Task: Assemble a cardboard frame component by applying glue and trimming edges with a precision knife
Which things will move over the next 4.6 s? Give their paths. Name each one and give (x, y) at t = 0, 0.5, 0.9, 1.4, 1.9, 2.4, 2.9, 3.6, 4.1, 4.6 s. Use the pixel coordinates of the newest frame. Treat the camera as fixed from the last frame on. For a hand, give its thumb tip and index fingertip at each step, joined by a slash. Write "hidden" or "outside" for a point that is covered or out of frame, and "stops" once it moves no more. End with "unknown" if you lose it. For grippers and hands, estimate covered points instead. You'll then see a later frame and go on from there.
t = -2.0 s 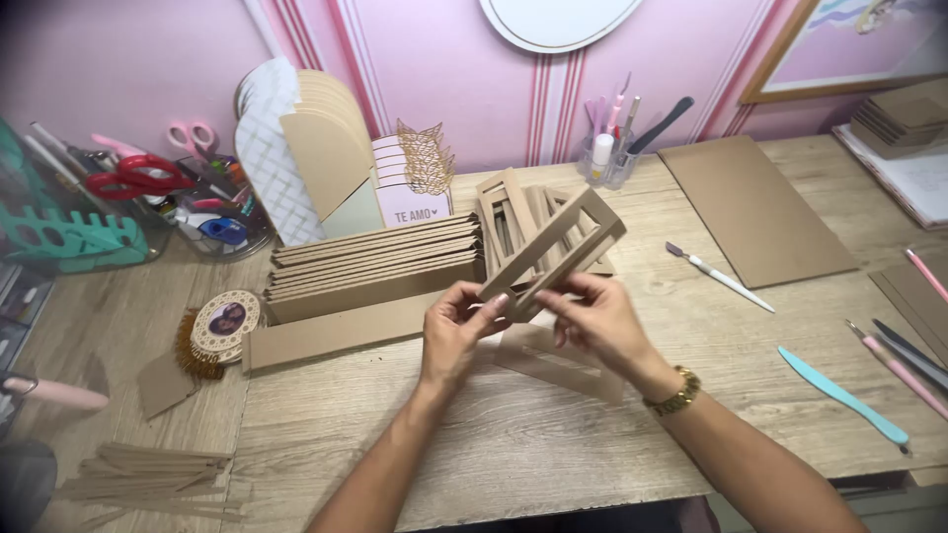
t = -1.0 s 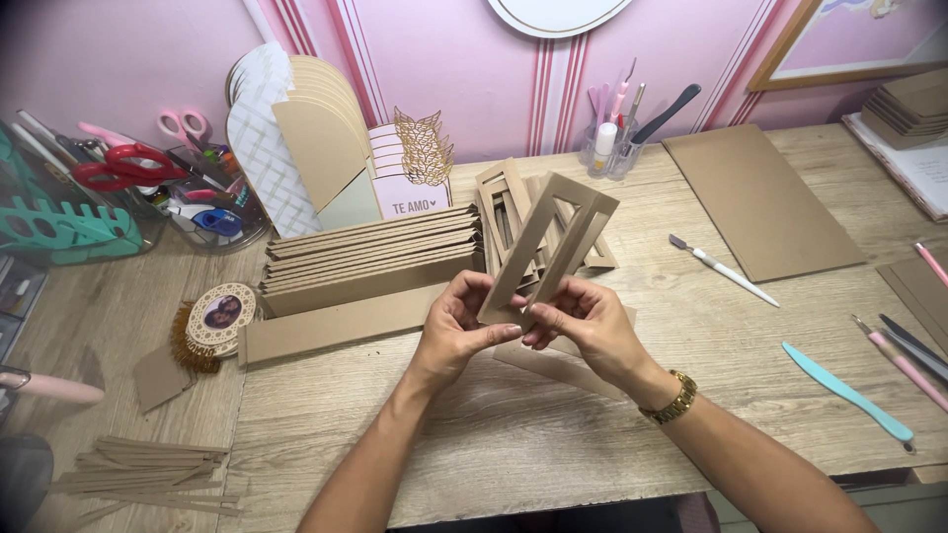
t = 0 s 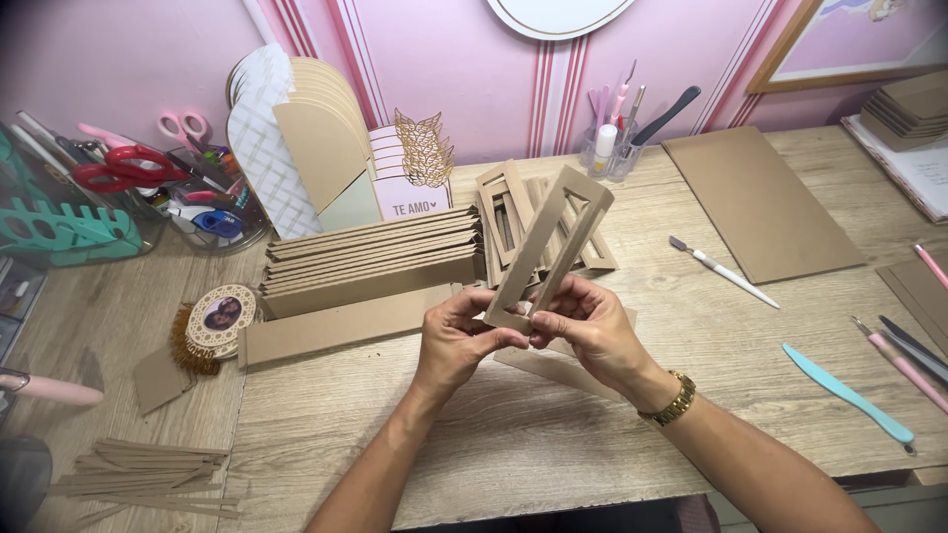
left hand: (532, 340)/(514, 301) (518, 311)/(487, 291) (511, 301)/(480, 275) (495, 299)/(458, 286) (526, 313)/(488, 282) (505, 298)/(477, 284) (505, 299)/(479, 284) (513, 304)/(498, 292) (510, 305)/(489, 282) (506, 301)/(496, 282)

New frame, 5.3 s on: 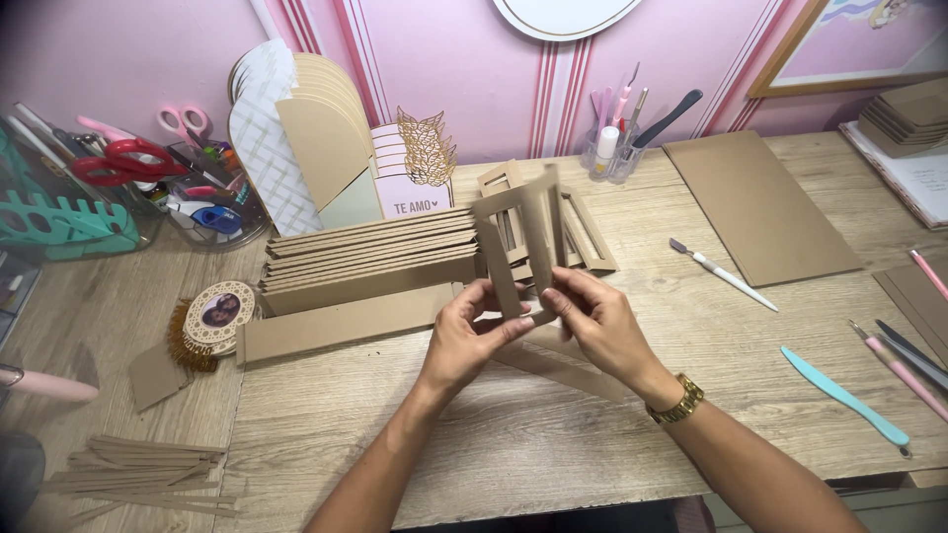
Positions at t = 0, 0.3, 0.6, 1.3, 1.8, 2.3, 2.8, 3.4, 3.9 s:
folded cardboard frame with two windows: (521, 249) (474, 255) (480, 260) (486, 269) (498, 265) (506, 257) (505, 265) (516, 255) (506, 253)
left hand: (534, 326)/(518, 288) (508, 298)/(487, 286) (513, 309)/(480, 280) (523, 322)/(506, 305) (517, 311)/(517, 296) (494, 298)/(487, 290) (514, 309)/(488, 289) (459, 273)/(433, 246) (507, 301)/(482, 281)
right hand: (547, 295)/(540, 277) (555, 286)/(582, 250) (520, 315)/(523, 300) (528, 320)/(531, 295) (530, 317)/(535, 303) (526, 321)/(529, 304) (506, 319)/(511, 309) (519, 315)/(528, 305) (515, 314)/(518, 310)

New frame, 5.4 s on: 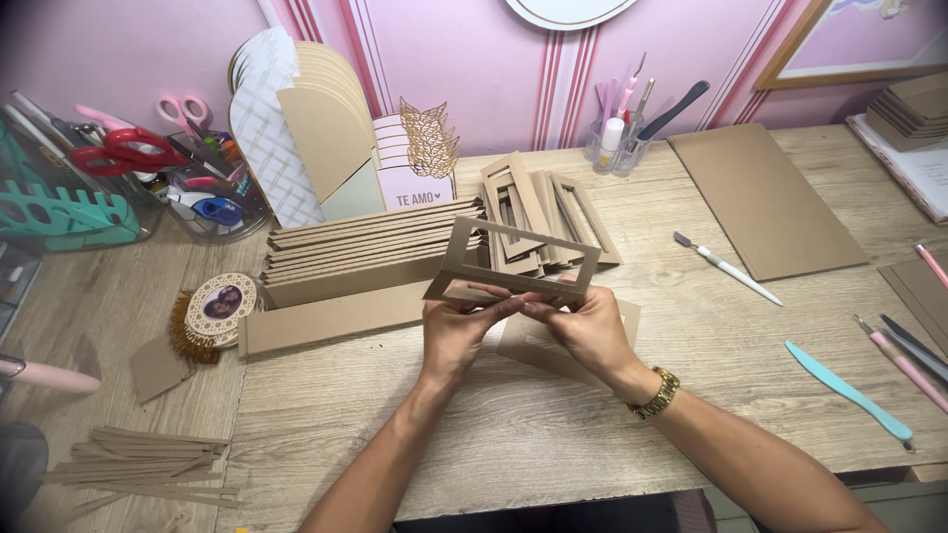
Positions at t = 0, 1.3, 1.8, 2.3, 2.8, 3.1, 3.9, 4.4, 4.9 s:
folded cardboard frame with two windows: (512, 268) (509, 247) (513, 242) (517, 245) (532, 326) (516, 327) (532, 327) (530, 316) (545, 322)
left hand: (523, 305)/(501, 292) (511, 285)/(502, 287) (476, 267)/(466, 250) (480, 271)/(476, 255) (440, 250)/(495, 258) (501, 306)/(502, 285) (500, 295)/(497, 285) (496, 286)/(483, 277) (513, 310)/(515, 293)
right hand: (510, 309)/(519, 295) (499, 307)/(507, 302) (523, 299)/(527, 296) (526, 312)/(528, 302) (561, 286)/(547, 278) (578, 265)/(562, 266) (554, 286)/(552, 272) (571, 270)/(564, 252) (575, 282)/(583, 220)

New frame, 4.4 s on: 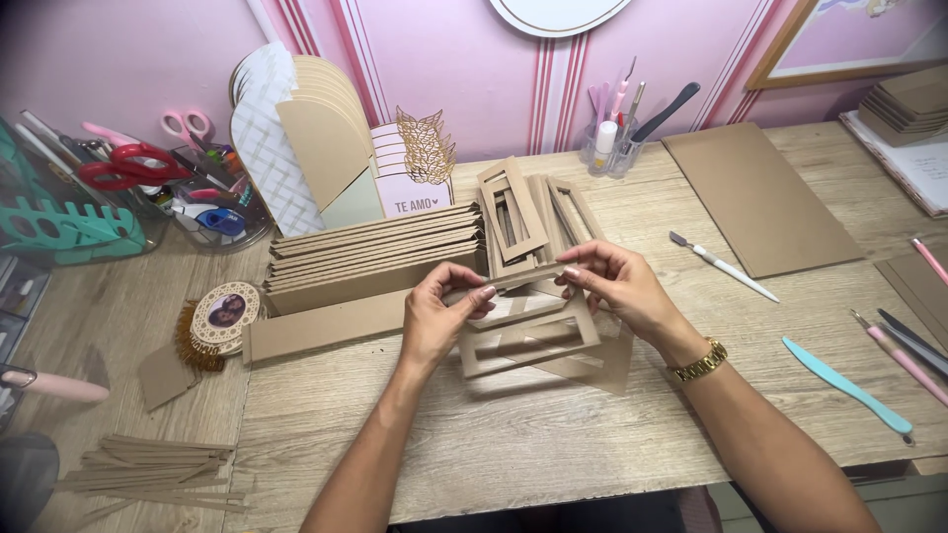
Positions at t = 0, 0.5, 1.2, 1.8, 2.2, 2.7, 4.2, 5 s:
folded cardboard frame with two windows: (527, 320) (542, 325) (535, 296) (542, 296) (538, 313) (544, 321) (541, 336) (541, 337)
small white glue bottle with yellow tip: (604, 142) (604, 142) (604, 142) (604, 142) (603, 140) (573, 234) (567, 269) (567, 269)
left hand: (493, 291)/(480, 282) (511, 314)/(512, 297) (490, 290)/(512, 298) (502, 298)/(513, 282) (497, 302)/(499, 268) (502, 306)/(503, 270) (506, 312)/(509, 267) (506, 308)/(511, 267)
right hand: (566, 274)/(560, 256) (570, 284)/(577, 223) (569, 264)/(555, 250) (585, 249)/(567, 238) (584, 146)/(614, 144) (565, 245)/(578, 225) (567, 270)/(576, 272) (563, 270)/(572, 268)

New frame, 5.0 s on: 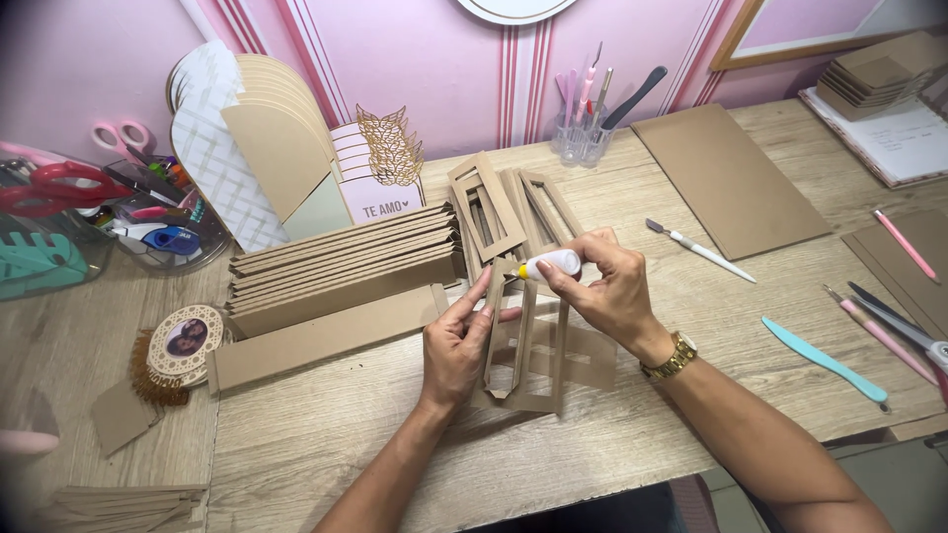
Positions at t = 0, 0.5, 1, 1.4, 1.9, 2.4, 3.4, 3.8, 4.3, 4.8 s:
folded cardboard frame with two windows: (526, 336) (526, 335) (527, 337) (515, 328) (516, 323) (514, 326) (509, 321) (508, 319) (502, 315) (500, 311)
small white glue bottle with yellow tip: (550, 266) (555, 266) (548, 265) (558, 282) (544, 285) (546, 284) (538, 302) (533, 307) (526, 325) (521, 342)
left hand: (488, 309)/(490, 266) (488, 308)/(488, 266) (491, 309)/(493, 267) (475, 300)/(474, 257) (474, 300)/(473, 257) (475, 300)/(476, 259) (470, 294)/(466, 250) (464, 293)/(461, 248) (457, 291)/(451, 247) (453, 287)/(447, 245)
right hand: (544, 265)/(553, 263) (547, 267)/(556, 265) (539, 268)/(547, 258) (546, 289)/(555, 273) (537, 289)/(545, 279) (540, 283)/(548, 278) (533, 305)/(542, 298) (531, 312)/(536, 302) (521, 328)/(525, 318) (517, 350)/(521, 337)

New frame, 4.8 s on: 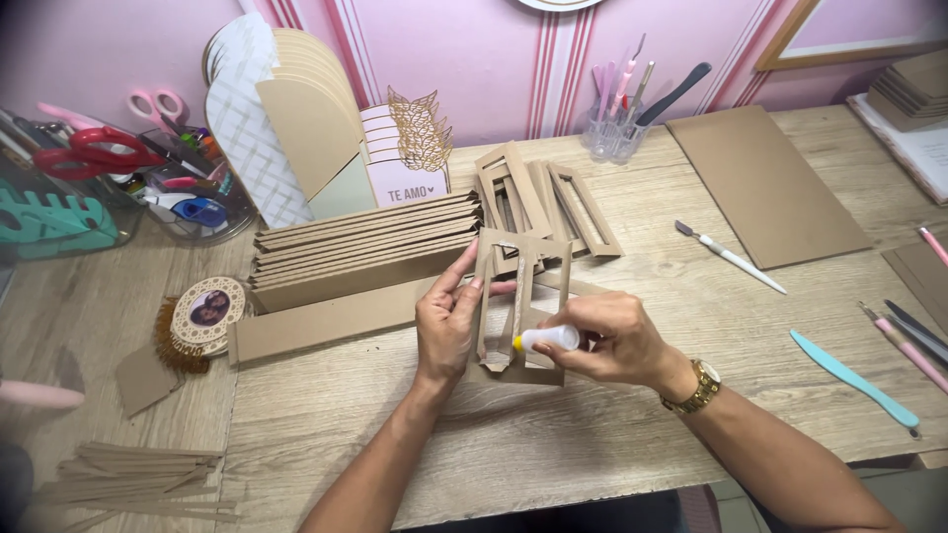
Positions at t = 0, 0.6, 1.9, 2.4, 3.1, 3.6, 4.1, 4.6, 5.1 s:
folded cardboard frame with two windows: (523, 305) (518, 303) (526, 307) (526, 308) (528, 311) (541, 328) stops
small white glue bottle with yellow tip: (547, 339) (543, 345) (529, 360) (528, 358) (529, 365) (532, 359) (532, 360) (530, 361) (536, 348)
left hand: (477, 278)/(474, 235) (475, 278)/(469, 234) (485, 284)/(483, 238) (486, 285)/(484, 239) (487, 283)/(485, 240) (501, 294)/(505, 250) (503, 294)/(507, 251) (505, 295)/(509, 251) (507, 298)/(513, 256)
right hand: (538, 346)/(543, 333) (535, 355)/(537, 341) (518, 371)/(522, 353) (521, 370)/(521, 350) (519, 375)/(522, 359) (520, 368)/(526, 349) (523, 370)/(527, 355) (520, 371)/(524, 353) (526, 356)/(530, 341)

